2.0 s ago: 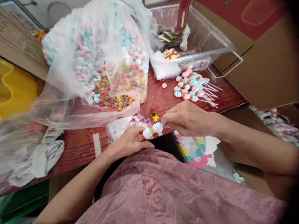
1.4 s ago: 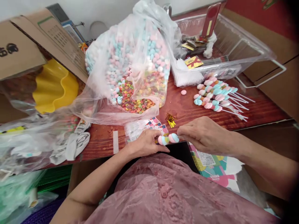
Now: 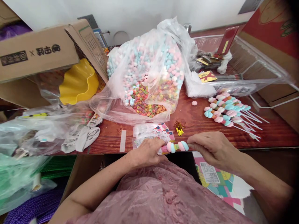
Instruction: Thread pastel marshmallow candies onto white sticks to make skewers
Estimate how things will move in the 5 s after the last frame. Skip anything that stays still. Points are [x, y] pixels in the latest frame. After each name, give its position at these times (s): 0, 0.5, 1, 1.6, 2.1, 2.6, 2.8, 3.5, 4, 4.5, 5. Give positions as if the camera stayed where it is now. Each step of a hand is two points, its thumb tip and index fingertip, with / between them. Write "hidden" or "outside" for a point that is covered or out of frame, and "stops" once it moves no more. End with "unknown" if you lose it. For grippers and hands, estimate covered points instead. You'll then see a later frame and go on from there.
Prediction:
pastel marshmallow skewer: [174, 147] [173, 151] [174, 151] [172, 151] [171, 150] [159, 155] [159, 152] [162, 142] [181, 158] [163, 152] [160, 143]
clear printed candy wrapper: [163, 150] [163, 152] [164, 152] [165, 150] [168, 152] [161, 154] [161, 151] [162, 142] [181, 158] [163, 152] [160, 143]
left hand: [165, 158]/[164, 149] [167, 158]/[167, 151] [167, 156]/[165, 152] [176, 162]/[170, 149] [180, 167]/[176, 151] unknown
right hand: [192, 145]/[190, 148] [195, 149]/[190, 152] [198, 148]/[190, 151] [196, 149]/[187, 152] [186, 144]/[185, 152] [177, 146]/[176, 151] [182, 136]/[178, 139] [167, 139]/[172, 131] [185, 146]/[179, 146] [173, 146]/[168, 140] [165, 146]/[163, 145]

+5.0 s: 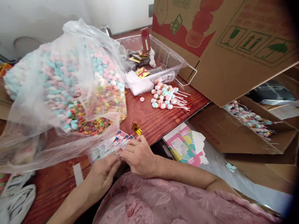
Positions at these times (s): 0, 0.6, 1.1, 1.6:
pastel marshmallow skewer: [117, 159] [112, 159] [111, 148] [108, 157]
clear printed candy wrapper: [117, 159] [112, 159] [112, 147] [110, 154]
left hand: [123, 164]/[123, 168] [113, 166]/[119, 170] [108, 148]/[110, 157] [113, 151]/[119, 156]
right hand: [123, 158]/[121, 158] [117, 157]/[119, 159] [140, 120]/[139, 123] [141, 122]/[143, 125]

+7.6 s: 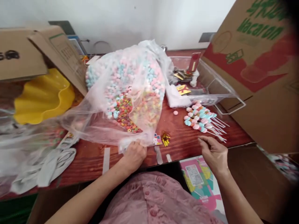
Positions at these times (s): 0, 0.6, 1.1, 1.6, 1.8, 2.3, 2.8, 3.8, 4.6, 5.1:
pastel marshmallow skewer: hidden hidden [188, 136] [182, 144] [179, 147] [172, 149] [178, 148] [180, 152] [170, 160] [165, 156]
clear printed candy wrapper: hidden [149, 144] [151, 151] [149, 152] [149, 153] [149, 149] [150, 149] [149, 149] [150, 153] [149, 151]
left hand: [142, 149]/[143, 150] [143, 148]/[147, 144] [140, 152]/[144, 152] [140, 153]/[142, 153] [141, 151]/[142, 153] [142, 150]/[142, 152] [140, 153]/[143, 153] [143, 149]/[142, 153] [143, 151]/[142, 154] [141, 153]/[142, 157]
right hand: [199, 139]/[199, 138] [212, 122]/[212, 127] [209, 143]/[210, 140] [200, 152]/[200, 149] [199, 155]/[198, 154] [194, 155]/[191, 154] [198, 157]/[197, 155] [199, 165]/[198, 165] [193, 170]/[190, 169] [188, 168]/[184, 168]

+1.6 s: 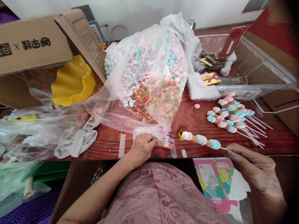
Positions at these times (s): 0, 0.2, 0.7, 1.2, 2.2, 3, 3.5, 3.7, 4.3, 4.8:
pastel marshmallow skewer: [201, 140] [198, 143] [189, 144] [196, 144] [198, 149] [186, 155] [180, 150] [180, 152] [177, 152] [172, 153]
clear printed candy wrapper: [163, 143] [163, 144] [163, 141] [163, 141] [163, 140] [164, 145] [163, 143] [162, 145] [164, 147] [161, 150]
left hand: [153, 143]/[156, 143] [154, 141]/[155, 144] [156, 140]/[155, 142] [154, 143]/[156, 144] [157, 140]/[156, 143] [157, 142]/[156, 144] [155, 143]/[155, 147] [155, 143]/[154, 146] [156, 145]/[155, 147] [158, 150]/[159, 144]
right hand: [226, 153]/[226, 150] [223, 155]/[221, 154] [216, 155]/[213, 153] [222, 157]/[220, 155] [221, 166]/[219, 166] [212, 169]/[209, 169] [207, 167]/[202, 166] [207, 166]/[203, 166] [206, 165]/[200, 163] [200, 163]/[195, 161]

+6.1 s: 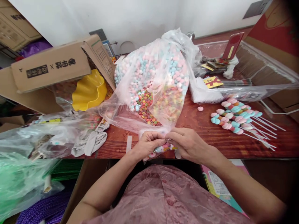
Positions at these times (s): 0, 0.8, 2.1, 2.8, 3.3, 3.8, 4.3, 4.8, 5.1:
pastel marshmallow skewer: [160, 149] [164, 146] [156, 153] [160, 147] [164, 141] [153, 148] [155, 157] [150, 167] [151, 168]
clear printed candy wrapper: [160, 149] [164, 146] [156, 153] [161, 147] [164, 141] [153, 148] [155, 157] [150, 167] [151, 168]
gold twist tie: hidden hidden hidden [186, 129] [171, 134] [161, 139] [164, 146] [163, 161] hidden
left hand: [168, 140]/[165, 143] [166, 138]/[170, 143] [163, 152]/[160, 160] [168, 140]/[168, 143] [170, 135]/[171, 139] [161, 139]/[162, 143] [168, 153]/[164, 154] [163, 177]/[163, 171] [153, 183]/[164, 174]
right hand: [172, 140]/[167, 143] [169, 136]/[166, 136] [168, 151]/[161, 146] [190, 126]/[189, 128] [180, 135]/[170, 132] [165, 144]/[158, 136] [165, 152]/[171, 157] [171, 173]/[159, 173] [168, 170]/[163, 174]

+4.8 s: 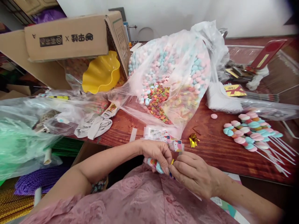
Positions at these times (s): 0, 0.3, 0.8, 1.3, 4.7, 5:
pastel marshmallow skewer: [156, 166] [158, 167] [178, 137] [171, 140] hidden hidden
clear printed candy wrapper: [156, 166] [158, 167] [178, 137] [171, 140] hidden hidden
left hand: [170, 179]/[169, 172] [162, 184]/[171, 176] [178, 159]/[175, 154] [172, 139]/[177, 124] [158, 140]/[160, 140] [157, 140]/[160, 139]
right hand: [179, 177]/[165, 174] [177, 173]/[170, 175] [189, 134]/[186, 140] [179, 142]/[175, 145] unknown

